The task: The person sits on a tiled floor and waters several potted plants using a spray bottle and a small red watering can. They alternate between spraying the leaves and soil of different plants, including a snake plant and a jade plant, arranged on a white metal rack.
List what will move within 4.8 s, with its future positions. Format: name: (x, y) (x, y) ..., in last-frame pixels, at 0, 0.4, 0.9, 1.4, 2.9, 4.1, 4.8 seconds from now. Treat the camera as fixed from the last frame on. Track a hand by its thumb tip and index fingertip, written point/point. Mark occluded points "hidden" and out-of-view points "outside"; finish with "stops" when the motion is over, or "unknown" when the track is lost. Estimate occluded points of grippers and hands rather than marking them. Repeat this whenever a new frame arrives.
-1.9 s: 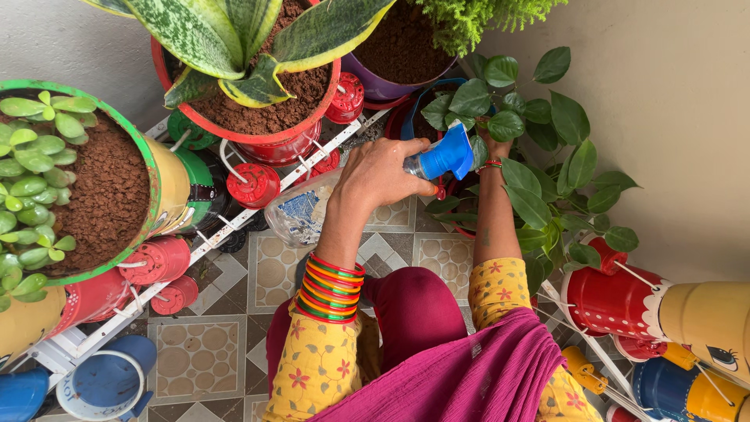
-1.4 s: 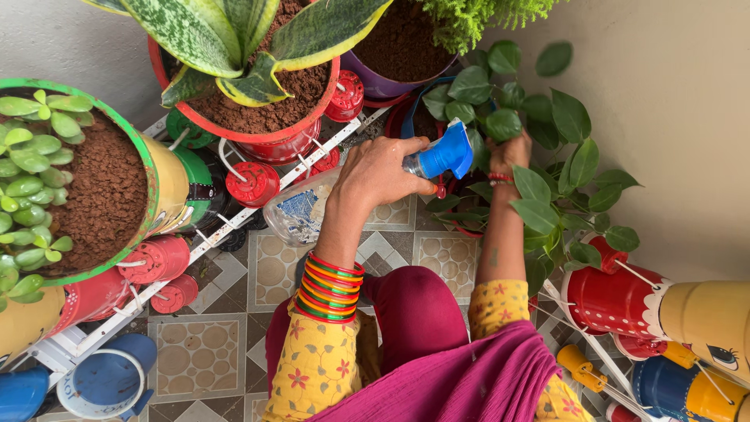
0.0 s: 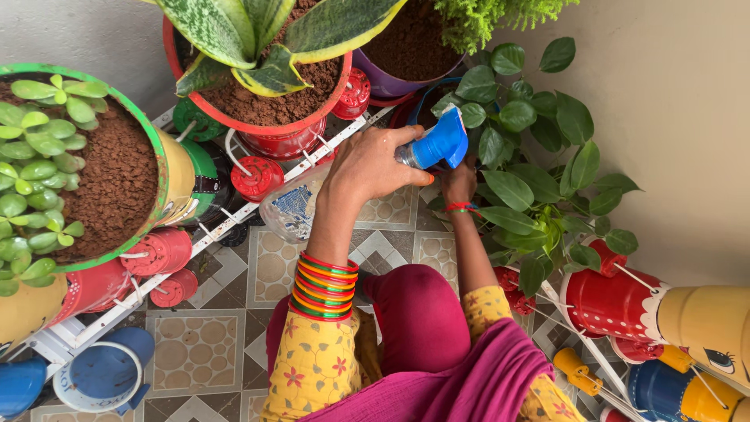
long red plastic spoon: hidden (457, 181) (448, 179) (445, 192) (459, 193) (448, 186) (441, 188)
right hand: (444, 167)/(452, 153) (456, 199)/(459, 171) (452, 216)/(454, 191) (449, 234)/(451, 207) (464, 220)/(464, 210) (451, 207)/(452, 193) (446, 222)/(451, 202)

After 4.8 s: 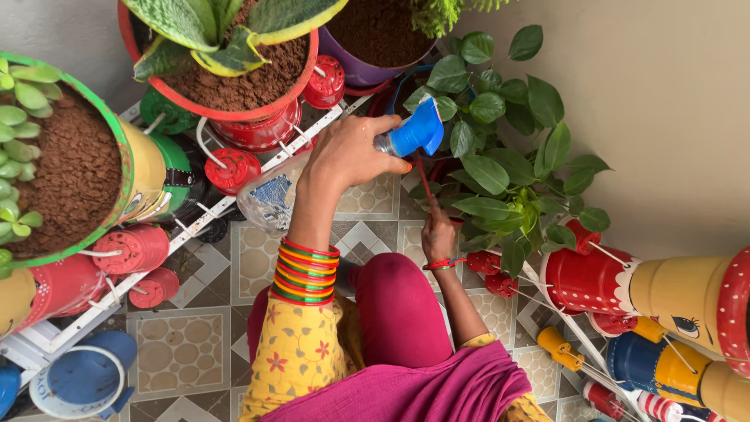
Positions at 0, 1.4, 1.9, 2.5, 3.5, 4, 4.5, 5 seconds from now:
clear spray bottle with blue nozzle: (389, 143) (387, 145) (385, 144) (376, 143) (223, 194) (187, 200) (199, 216) (198, 220)
long red plastic spoon: (424, 182) (422, 178) (440, 180) (417, 172) (345, 92) (350, 113) (319, 118) (349, 109)
left hand: (407, 171)/(400, 120) (406, 173)/(401, 122) (402, 173)/(399, 128) (396, 173)/(389, 117) (254, 185)/(208, 144) (228, 202)/(198, 151) (243, 218)/(199, 151) (241, 221)/(194, 156)
right hand: (430, 216)/(434, 195) (429, 207)/(431, 188) (439, 213)/(445, 189) (429, 204)/(426, 190) (363, 141)/(357, 130) (375, 126)/(374, 107) (364, 138)/(359, 122) (395, 140)/(386, 133)

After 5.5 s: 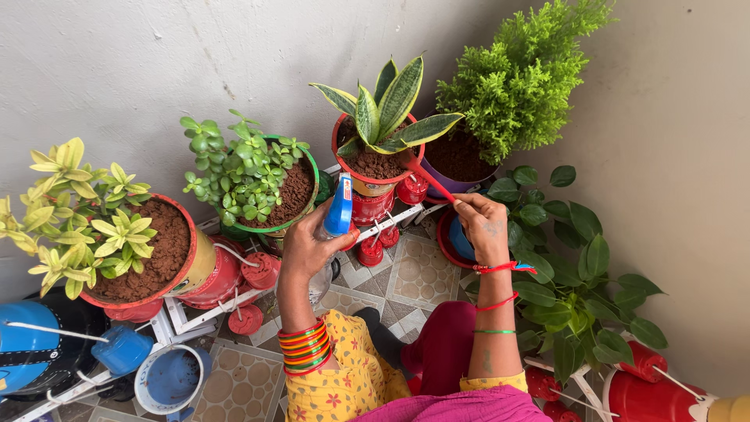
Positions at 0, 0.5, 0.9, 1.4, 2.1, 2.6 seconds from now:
clear spray bottle with blue nozzle: (333, 229) (342, 229) (343, 228) (342, 228) (346, 224) (349, 224)
long red plastic spoon: (431, 181) (427, 179) (412, 185) (436, 180) (424, 180) (408, 189)
right hand: (459, 203)/(453, 199) (450, 201)/(444, 196) (439, 208)/(433, 203) (462, 207)/(455, 202) (450, 213)/(444, 208) (428, 221)/(423, 218)

